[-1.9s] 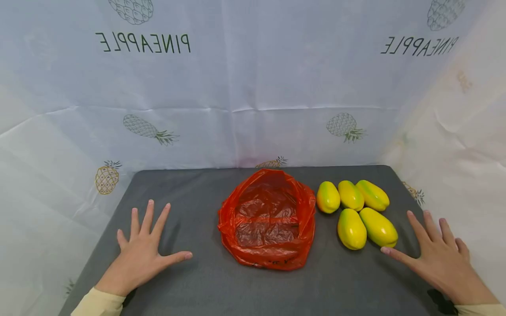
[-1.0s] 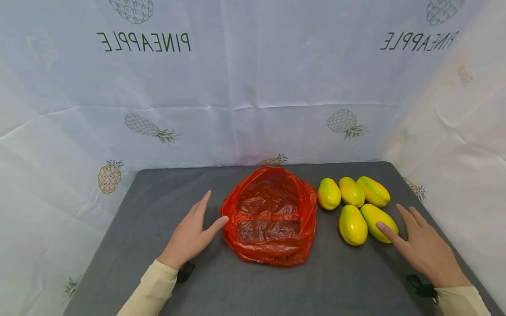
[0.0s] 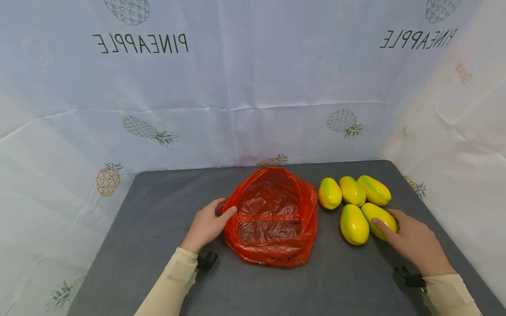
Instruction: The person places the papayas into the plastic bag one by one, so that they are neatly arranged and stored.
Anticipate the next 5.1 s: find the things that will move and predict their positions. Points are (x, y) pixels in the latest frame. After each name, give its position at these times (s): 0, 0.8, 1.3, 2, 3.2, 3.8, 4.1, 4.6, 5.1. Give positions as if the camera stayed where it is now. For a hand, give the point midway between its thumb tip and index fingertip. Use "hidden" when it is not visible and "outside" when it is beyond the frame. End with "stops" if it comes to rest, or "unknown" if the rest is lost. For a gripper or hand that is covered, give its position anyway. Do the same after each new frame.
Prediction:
yellow papaya: (379, 221) (385, 215) (333, 187) (279, 186) (255, 196) stops
right hand: (387, 217) (392, 213) (337, 185) (280, 184) (254, 194) (253, 195) (253, 195) (274, 192) (332, 204)

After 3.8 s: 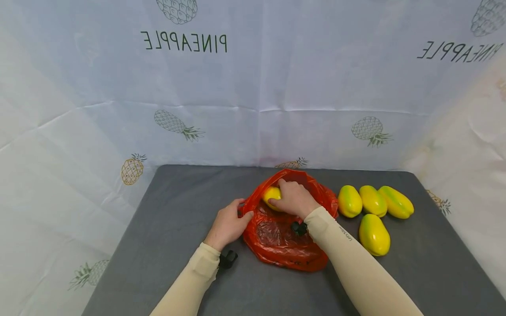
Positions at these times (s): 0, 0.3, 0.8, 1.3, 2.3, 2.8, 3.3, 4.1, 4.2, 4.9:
yellow papaya: (375, 235) (375, 235) (375, 235) (375, 235) (375, 232) (374, 234) (368, 224) (319, 203) (309, 204) (270, 222)
right hand: (273, 196) (274, 196) (297, 195) (356, 212) (378, 228) (377, 230) (369, 223) (317, 201) (308, 202) (268, 221)

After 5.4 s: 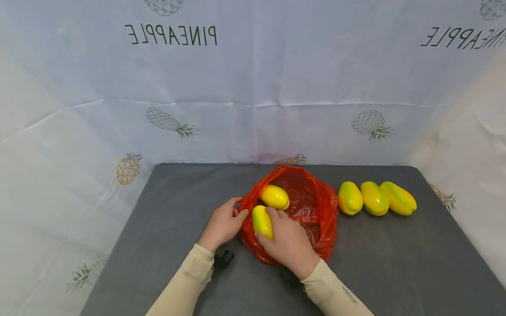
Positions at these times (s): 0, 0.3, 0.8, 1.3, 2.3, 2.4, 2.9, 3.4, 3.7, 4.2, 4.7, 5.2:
right hand: (261, 224) (259, 225) (259, 225) (261, 225) (325, 188) (340, 184) (402, 181) (412, 189) (412, 191) (409, 193) (412, 193) (419, 193)

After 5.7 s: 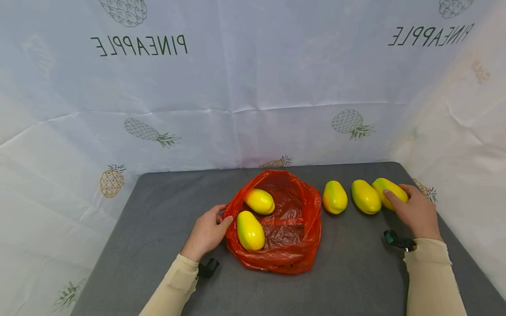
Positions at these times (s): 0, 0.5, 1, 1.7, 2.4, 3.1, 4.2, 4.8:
yellow papaya with green stripe: (391, 193) (393, 193) (396, 186) (334, 177) (290, 184) (283, 189) (276, 192) (272, 192)
right hand: (402, 189) (406, 189) (409, 182) (338, 173) (292, 180) (284, 187) (277, 191) (272, 190)

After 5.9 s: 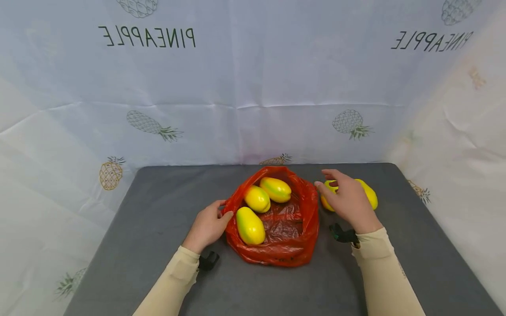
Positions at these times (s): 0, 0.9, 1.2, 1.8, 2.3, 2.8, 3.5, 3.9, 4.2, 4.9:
yellow papaya: (366, 194) (366, 194) (364, 195) (364, 195) (364, 194) (364, 188) (345, 185) (333, 187) (327, 187) (295, 202)
right hand: (320, 179) (370, 183) (371, 186) (366, 189) (366, 189) (367, 183) (344, 183) (332, 184) (324, 184) (291, 199)

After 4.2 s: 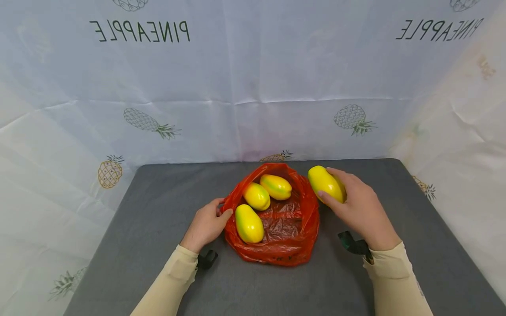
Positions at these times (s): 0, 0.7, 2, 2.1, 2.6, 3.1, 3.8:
yellow papaya: (327, 185) (294, 200) (273, 220) (273, 221) (275, 224) (277, 224) (279, 226)
right hand: (325, 182) (289, 198) (270, 219) (270, 220) (271, 225) (272, 223) (323, 182)

